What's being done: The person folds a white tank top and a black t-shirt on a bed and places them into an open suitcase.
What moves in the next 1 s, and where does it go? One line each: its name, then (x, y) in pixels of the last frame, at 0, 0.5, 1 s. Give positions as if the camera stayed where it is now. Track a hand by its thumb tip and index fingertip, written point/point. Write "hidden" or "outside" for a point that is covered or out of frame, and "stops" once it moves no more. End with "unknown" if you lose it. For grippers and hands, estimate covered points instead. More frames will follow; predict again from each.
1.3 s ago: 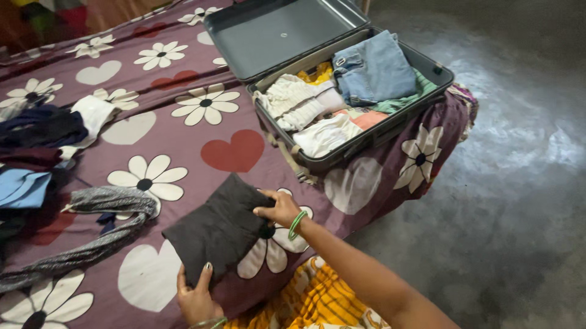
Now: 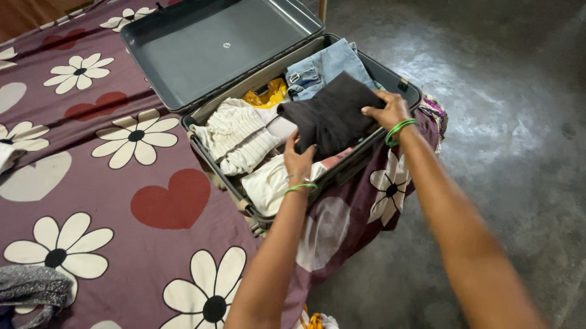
folded black t-shirt: (332, 113) (357, 110) (350, 109)
left hand: (314, 147)/(298, 129) (335, 140)/(332, 119) (353, 155)/(356, 146)
right hand: (364, 112)/(369, 93) (392, 99)/(391, 84) (362, 129)/(366, 115)

